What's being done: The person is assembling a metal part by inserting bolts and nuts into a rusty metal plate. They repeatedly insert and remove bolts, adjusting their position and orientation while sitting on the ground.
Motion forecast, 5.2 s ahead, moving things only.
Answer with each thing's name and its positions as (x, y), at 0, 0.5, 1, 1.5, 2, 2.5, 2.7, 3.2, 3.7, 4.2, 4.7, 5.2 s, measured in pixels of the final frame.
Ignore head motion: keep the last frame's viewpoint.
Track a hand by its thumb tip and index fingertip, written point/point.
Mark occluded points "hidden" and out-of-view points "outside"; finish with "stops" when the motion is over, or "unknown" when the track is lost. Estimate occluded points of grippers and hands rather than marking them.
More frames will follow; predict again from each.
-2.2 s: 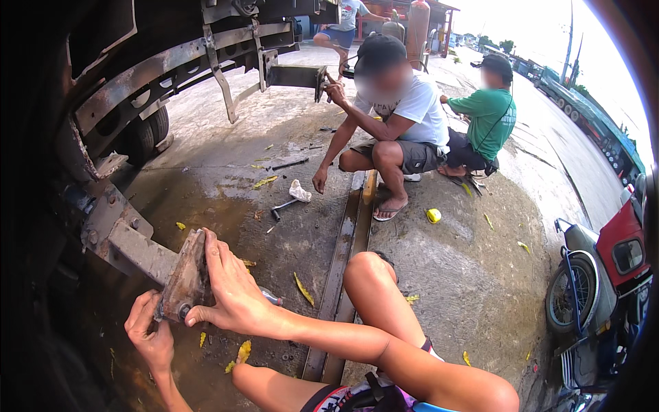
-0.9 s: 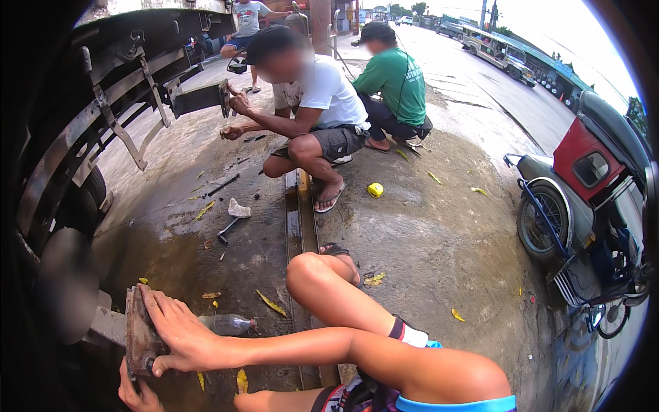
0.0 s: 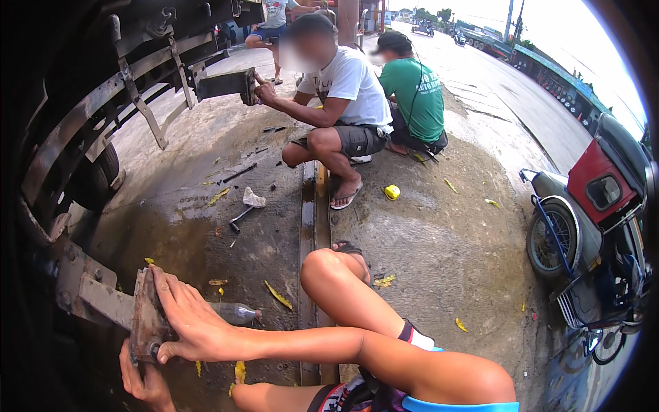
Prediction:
small dark nut: hidden hidden hidden (189, 284) hidden hidden hidden hidden hidden hidden hidden (193, 257)
left hand: (137, 356)/(127, 341) (139, 360)/(129, 343) (142, 354)/(130, 339) (151, 339)/(146, 327) (150, 333)/(146, 323) (150, 337)/(146, 322) (146, 336)/(147, 315) (148, 335)/(161, 330) (155, 325)/(165, 323) (137, 324)/(146, 313) (143, 350)/(144, 334) (211, 367)/(213, 365)
right hand: (168, 357)/(158, 264) (168, 359)/(164, 343) (172, 354)/(170, 342) (177, 343)/(183, 340) (176, 332)/(179, 327) (178, 330)/(177, 312) (183, 331)/(176, 305) (176, 332)/(174, 318) (171, 333)/(172, 320) (158, 343)/(168, 329) (234, 340)/(244, 340) (292, 346)/(285, 343)

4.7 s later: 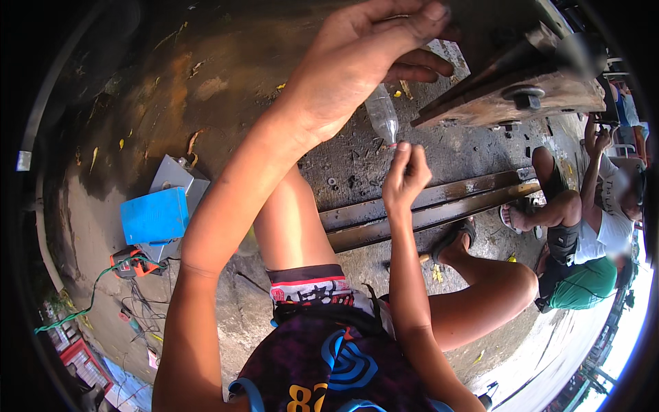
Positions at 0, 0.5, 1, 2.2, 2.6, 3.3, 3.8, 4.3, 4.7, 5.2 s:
black hex bolt with washer: hidden hidden (547, 141) (559, 122) hidden hidden (554, 111) (553, 109) hidden hidden
left hand: (426, 20)/(441, 24) (322, 108)/(326, 109) (374, 118)/(371, 114) (456, 134)/(452, 135) (462, 122)/(456, 132) (460, 116)/(455, 127) (440, 152)/(374, 61) (507, 100)/(485, 39) (372, 56)/(363, 11) (336, 191)/(344, 185)
right hand: (401, 149)/(400, 159) (359, 189)/(360, 179) (539, 146)/(569, 165) (543, 138)/(573, 144) (550, 97)/(571, 103) (557, 94)/(571, 88) (551, 106)/(558, 97) (558, 112)/(553, 73) (572, 123)/(563, 93) (599, 164)/(596, 133)

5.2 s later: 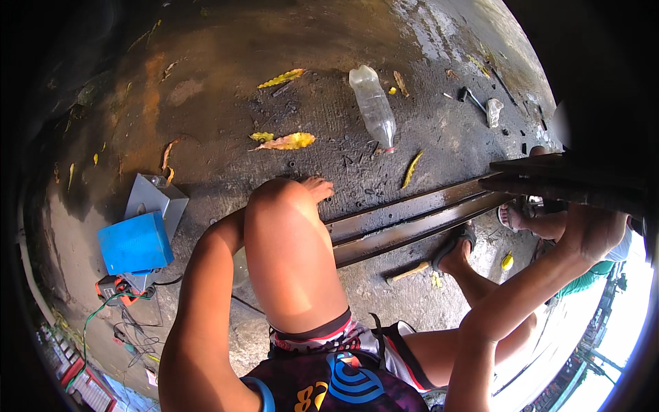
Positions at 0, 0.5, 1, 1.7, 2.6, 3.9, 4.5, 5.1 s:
black hex bolt with washer: hidden hidden hidden hidden hidden (615, 155) (614, 152) (624, 165)
left hand: (326, 202)/(334, 194) (331, 197)/(336, 190) (360, 203)/(364, 197) (351, 193)/(354, 190) (527, 74)/(533, 75) (509, 20)/(536, 28) (525, 29)/(550, 40) (532, 34)/(556, 47)
right hand: (627, 195)/(621, 155) (632, 201)/(627, 161) (633, 203)/(628, 163) (626, 202)/(620, 157) (622, 193)/(627, 131) (607, 166)/(623, 146) (609, 172)/(620, 135) (610, 164)/(641, 169)

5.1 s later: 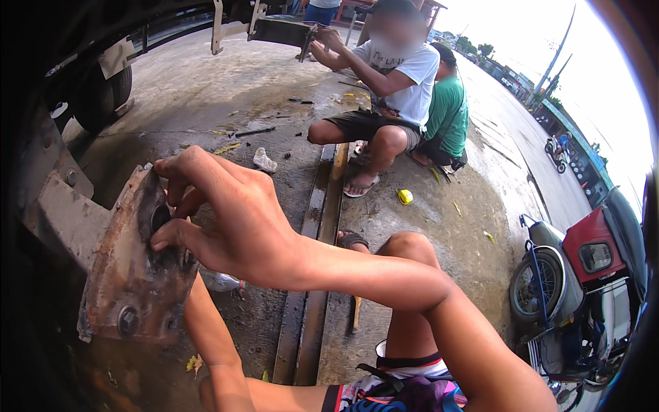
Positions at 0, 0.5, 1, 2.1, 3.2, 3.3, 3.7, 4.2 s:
left hand: (132, 205)/(147, 172) (133, 203)/(147, 173) (135, 199)/(149, 172) (128, 195)/(137, 177) (137, 194)/(148, 191) (144, 189)/(152, 191) (134, 187)/(143, 198) (128, 193)/(139, 199)
right hand: (167, 233)/(167, 182) (177, 233)/(173, 221) (166, 234)/(175, 218) (161, 224)/(190, 227) (162, 240)/(181, 205) (166, 237)/(179, 205) (171, 230)/(195, 227) (171, 238)/(191, 226)

